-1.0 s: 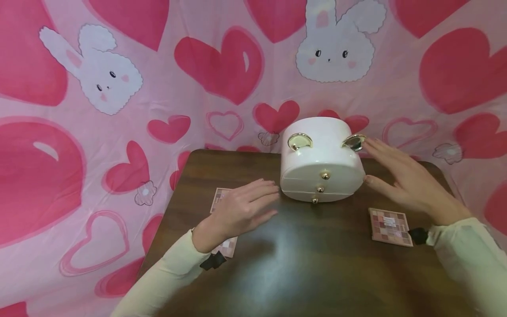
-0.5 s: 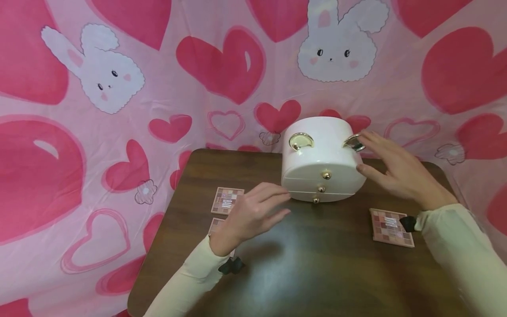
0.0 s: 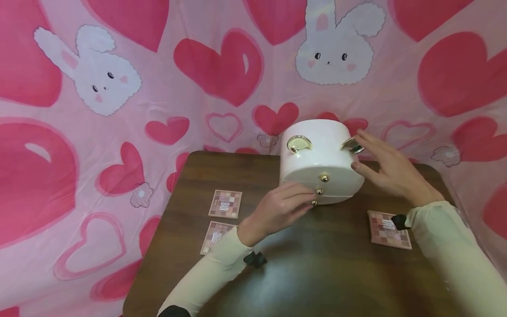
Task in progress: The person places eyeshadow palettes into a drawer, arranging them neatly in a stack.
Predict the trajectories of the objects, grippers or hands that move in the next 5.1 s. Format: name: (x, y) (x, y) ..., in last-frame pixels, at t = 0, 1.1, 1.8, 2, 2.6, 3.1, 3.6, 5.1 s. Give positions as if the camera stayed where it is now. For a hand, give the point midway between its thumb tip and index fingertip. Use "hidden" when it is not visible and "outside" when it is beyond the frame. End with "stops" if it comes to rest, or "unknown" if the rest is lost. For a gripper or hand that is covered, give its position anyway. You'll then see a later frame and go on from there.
white organizer drawer with gold knob: (323, 177) (324, 177) (324, 176) (324, 178) (325, 185) (326, 190) stops
left hand: (316, 204) (335, 186) (336, 189) (336, 193) (338, 205) (339, 217) (341, 222) (318, 219)

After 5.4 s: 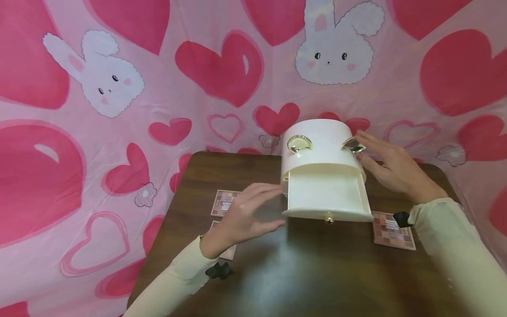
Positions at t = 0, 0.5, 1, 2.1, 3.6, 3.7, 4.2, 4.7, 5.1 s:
square eyeshadow palette: (221, 243) (221, 243) (221, 243) (221, 243) (221, 238) (223, 237) (222, 221) (226, 203) (236, 197)
left hand: (285, 210) (249, 213) (229, 227) (217, 241) (216, 243) (217, 241) (213, 226) (218, 210) (227, 203)

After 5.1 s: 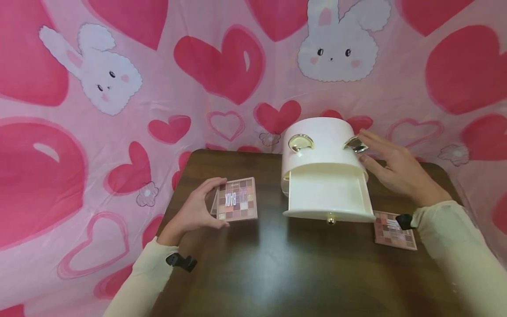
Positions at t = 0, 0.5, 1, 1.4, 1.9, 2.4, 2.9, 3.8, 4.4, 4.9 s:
square eyeshadow palette: (237, 200) (249, 190) (262, 183) (273, 180) (293, 179) (313, 183) (324, 187) (329, 189) (325, 192) (324, 194)
left hand: (227, 203) (237, 193) (251, 186) (263, 184) (284, 181) (304, 184) (316, 185) (330, 186) (329, 189) (327, 189)

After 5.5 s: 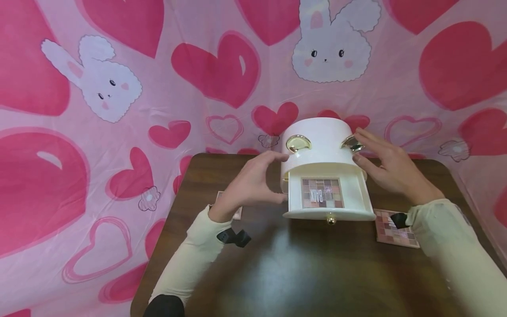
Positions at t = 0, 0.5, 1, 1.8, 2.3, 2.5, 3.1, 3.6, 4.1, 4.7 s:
square eyeshadow palette: (228, 205) (228, 205) (228, 205) (228, 205) (229, 204) (230, 204) (227, 198) (228, 193) (241, 184) (261, 180)
left hand: (288, 179) (242, 179) (229, 189) (223, 204) (220, 205) (220, 204) (216, 198) (215, 193) (227, 185) (247, 181)

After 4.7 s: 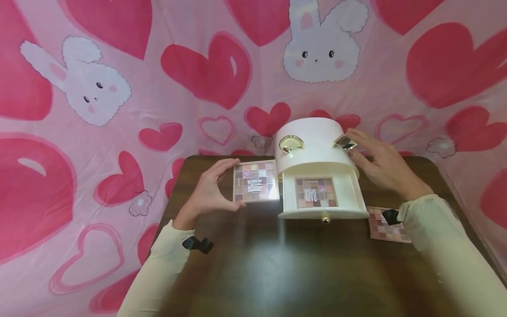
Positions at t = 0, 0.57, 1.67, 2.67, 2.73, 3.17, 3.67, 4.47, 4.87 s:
square eyeshadow palette: (256, 181) (284, 180) (323, 186) (318, 190) stops
left hand: (241, 182) (269, 180) (311, 183) (314, 186) (314, 187) (313, 188) (315, 186) (294, 150) (296, 143)

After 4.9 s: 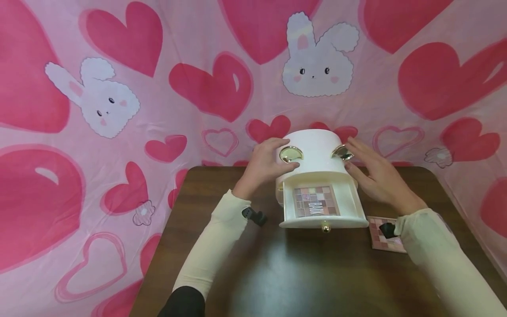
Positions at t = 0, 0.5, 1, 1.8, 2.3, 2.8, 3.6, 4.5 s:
square eyeshadow palette: (389, 234) (389, 234) (389, 234) (389, 234) (389, 234) (388, 229) (394, 230) (413, 215)
right hand: (347, 155) (380, 168) (404, 199) (408, 234) (400, 243) (396, 245) (405, 246) (429, 233)

